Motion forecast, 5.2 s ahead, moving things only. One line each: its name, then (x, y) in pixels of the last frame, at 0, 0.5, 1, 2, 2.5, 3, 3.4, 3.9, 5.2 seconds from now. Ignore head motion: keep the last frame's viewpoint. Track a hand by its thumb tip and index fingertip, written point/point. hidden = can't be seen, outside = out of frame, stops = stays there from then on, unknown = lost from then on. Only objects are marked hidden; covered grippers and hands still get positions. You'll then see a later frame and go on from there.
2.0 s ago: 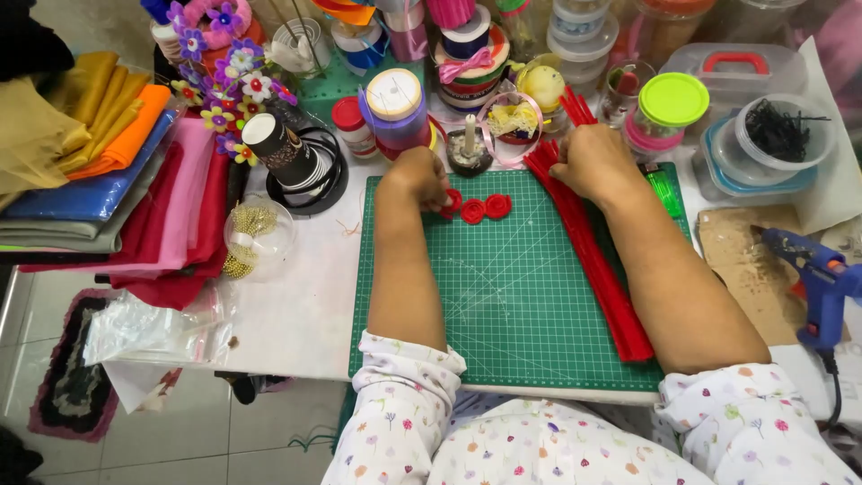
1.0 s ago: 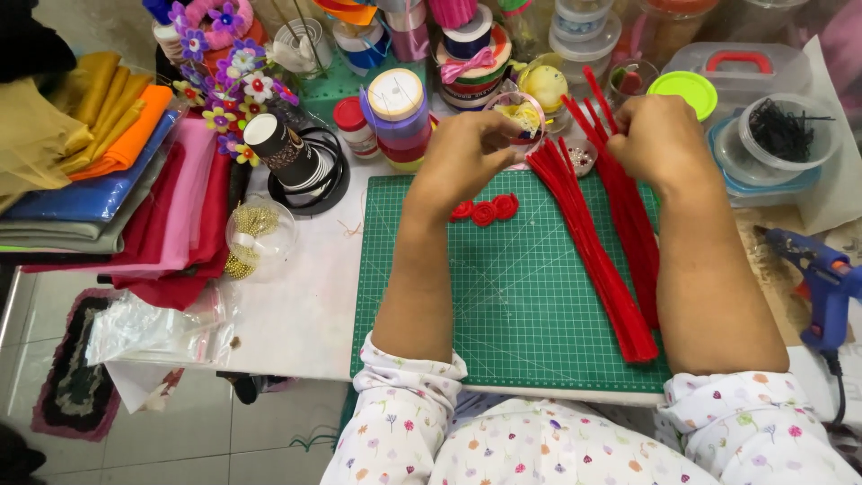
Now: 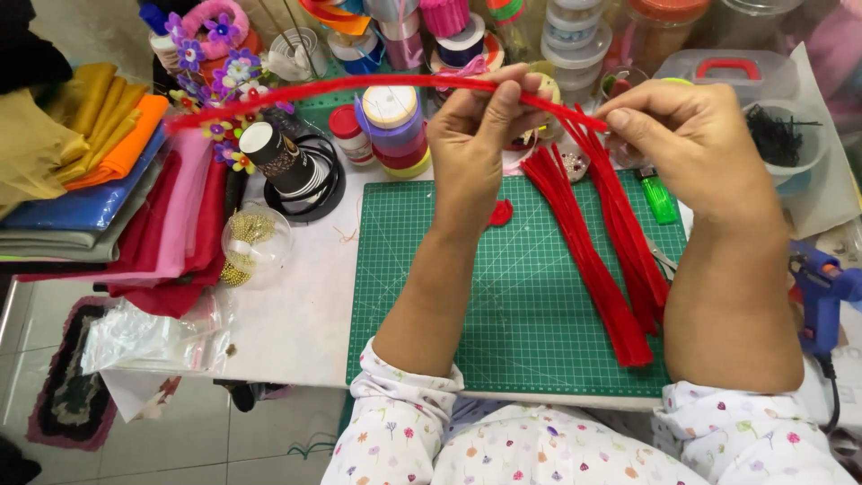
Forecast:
red pipe cleaner (coiled into a rosette): (391, 82) (408, 76) (568, 142) (620, 114) (623, 127) (419, 157) (643, 125) (428, 162) (632, 121)
left hand: (515, 88)/(525, 69) (542, 129)/(554, 134) (554, 143)/(556, 138) (595, 132)/(602, 116) (606, 144)/(604, 129) (567, 121)/(575, 134) (623, 150)/(628, 146) (577, 123)/(584, 141) (594, 140)/(606, 131)
right hand: (610, 114)/(599, 117) (606, 104)/(606, 117) (589, 126)/(596, 131) (651, 89)/(647, 98) (651, 109)/(653, 117) (607, 132)/(613, 138) (652, 118)/(652, 125) (596, 141)/(614, 146) (640, 118)/(645, 120)

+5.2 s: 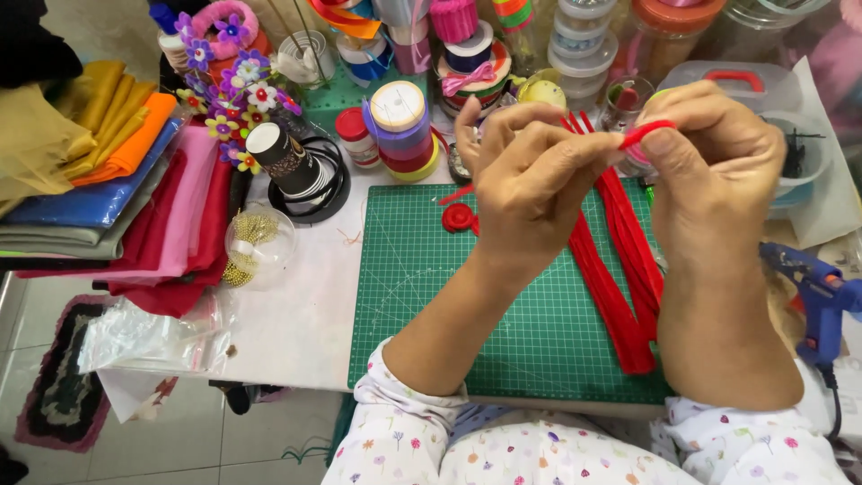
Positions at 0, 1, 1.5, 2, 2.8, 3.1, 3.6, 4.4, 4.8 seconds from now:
red pipe cleaner (coiled into a rosette): (641, 131) (621, 143) (644, 134) (629, 149) (572, 112) (574, 130) (556, 176) (541, 92) (593, 116)
left hand: (604, 149)/(616, 140) (584, 122)/(593, 140) (613, 150)/(627, 146) (625, 181)/(621, 154) (570, 128)/(569, 121) (572, 137)/(569, 143) (559, 184)/(543, 196) (536, 102)/(538, 101) (589, 128)/(587, 125)
right hand: (649, 128)/(653, 130) (624, 143)/(636, 136) (658, 132)/(646, 133) (643, 142)/(641, 148) (578, 135)/(585, 131) (592, 143)/(594, 142) (562, 181)/(561, 164) (581, 123)/(588, 112) (610, 109)/(614, 120)

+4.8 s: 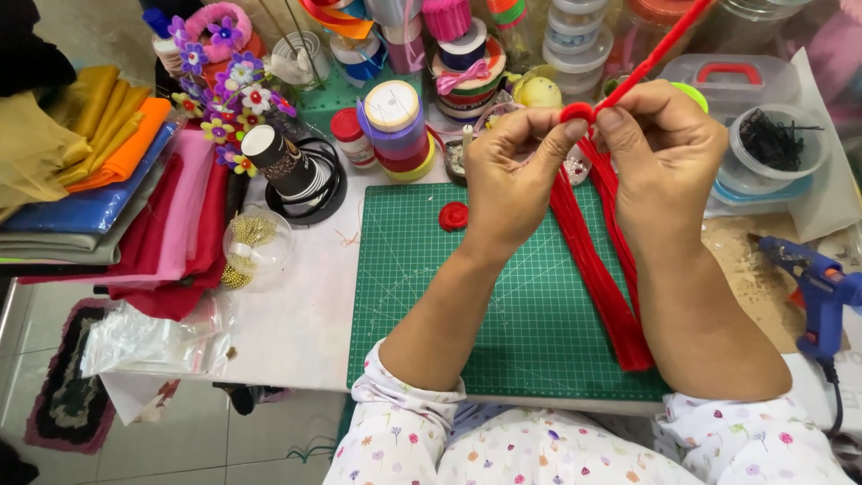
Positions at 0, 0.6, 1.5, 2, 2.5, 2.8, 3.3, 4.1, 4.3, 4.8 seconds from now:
red pipe cleaner (coiled into a rosette): (585, 112) (570, 140) (575, 111) (577, 127) (598, 114) (583, 109) (589, 112) (572, 113) (577, 112) (570, 138)
left hand: (581, 124)/(579, 121) (564, 156)/(548, 162) (569, 120)/(572, 117) (578, 138)/(557, 140) (596, 140)/(593, 119) (579, 125)/(579, 122) (580, 126)/(570, 126) (572, 122)/(576, 120) (581, 123)/(581, 116) (572, 148)/(551, 155)
right hand: (602, 105)/(607, 115) (568, 139)/(582, 148) (601, 106)/(596, 107) (579, 126)/(591, 134) (610, 114)/(608, 115) (593, 108)/(600, 111) (599, 101)/(610, 109) (601, 109)/(599, 109) (603, 102)/(607, 111) (572, 141)/(582, 140)

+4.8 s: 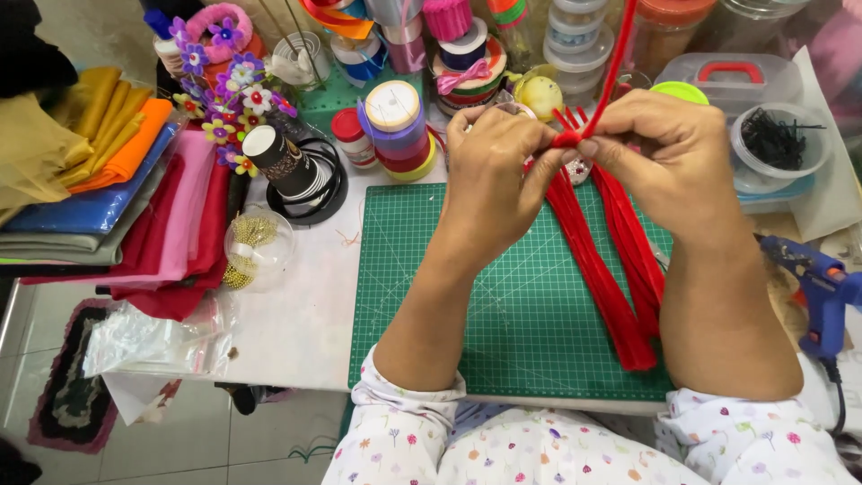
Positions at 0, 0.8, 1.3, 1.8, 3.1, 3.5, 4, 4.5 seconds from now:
red pipe cleaner (coiled into a rosette): (571, 139) (582, 105) (590, 119) (584, 118) (569, 126) (567, 170) (610, 109) (577, 112)
left hand: (573, 149)/(552, 156) (577, 119)/(571, 126) (583, 132)/(569, 136) (578, 128)/(569, 127) (582, 131)/(563, 148) (583, 183)/(550, 185) (611, 141)/(601, 114) (583, 124)/(581, 121)
right hand: (572, 142)/(583, 141) (618, 97)/(620, 100) (606, 102)/(613, 106) (601, 109)/(603, 110) (588, 118)/(597, 123) (576, 168)/(583, 170) (632, 96)/(629, 105) (612, 108)/(610, 109)

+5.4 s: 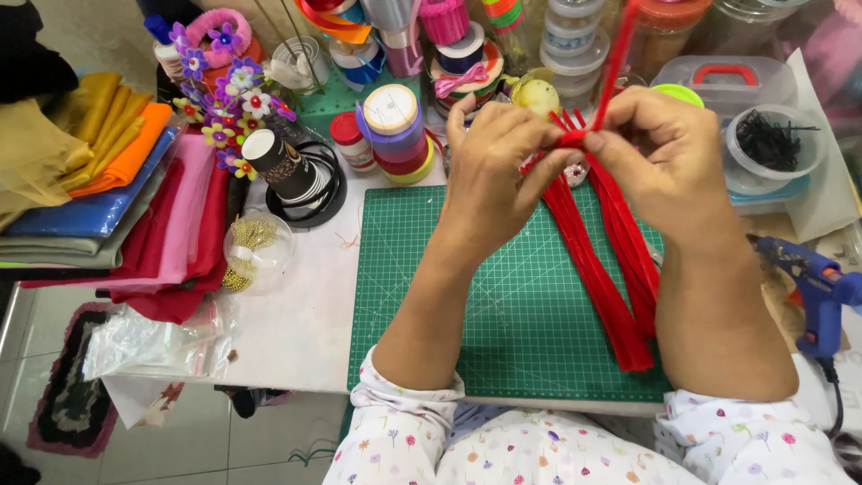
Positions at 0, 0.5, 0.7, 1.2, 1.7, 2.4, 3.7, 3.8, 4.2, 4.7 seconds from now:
red pipe cleaner (coiled into a rosette): (575, 139) (567, 114) (574, 113) (582, 140) (569, 135) (569, 116) (569, 115) (577, 114) (569, 123) (548, 133)
left hand: (578, 152)/(558, 149) (568, 125)/(571, 117) (576, 125)/(572, 128) (586, 149)/(562, 159) (572, 145)/(559, 150) (576, 127)/(574, 120) (574, 128)/(579, 120) (582, 129)/(581, 124) (575, 138)/(554, 151) (543, 142)/(527, 151)
right hand: (586, 130)/(592, 138) (582, 114)/(585, 116) (624, 96)/(622, 109) (594, 125)/(600, 127) (584, 129)/(593, 142) (620, 95)/(618, 108) (596, 113)/(604, 113) (608, 106)/(611, 110) (583, 120)/(595, 109) (567, 126)/(555, 119)

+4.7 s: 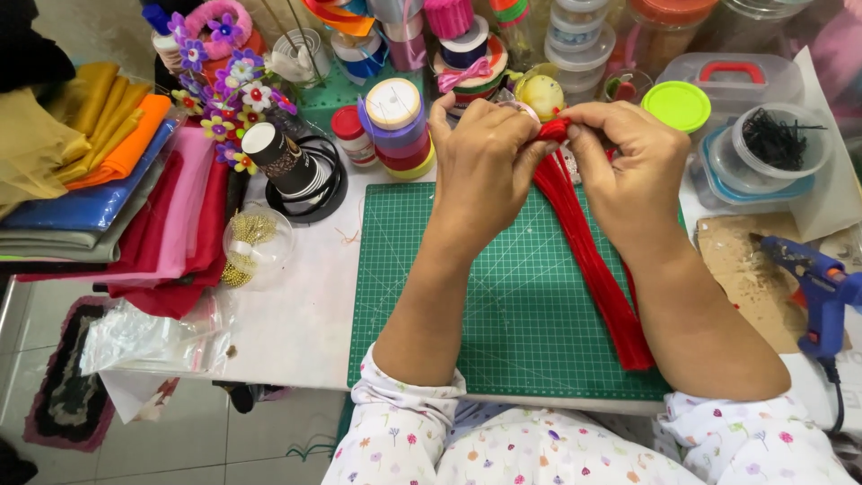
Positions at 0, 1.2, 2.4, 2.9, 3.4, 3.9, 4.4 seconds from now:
red pipe cleaner (coiled into a rosette): (554, 129) (562, 126) (443, 215) hidden hidden hidden hidden
red pipe cleaner: hidden hidden hidden (627, 154) (509, 108) (483, 65) (381, 122)
left hand: (549, 138)/(532, 148) (567, 139)/(553, 142) (458, 203)/(455, 197) (531, 125)/(539, 110) (406, 81)/(419, 77) (550, 108)/(553, 86) (525, 112)/(529, 86)
right hand: (573, 123)/(562, 115) (575, 119)/(575, 120) (598, 152)/(600, 152) (614, 106)/(613, 106) (587, 148)/(587, 121) (596, 123)/(591, 115) (585, 156)/(582, 154)

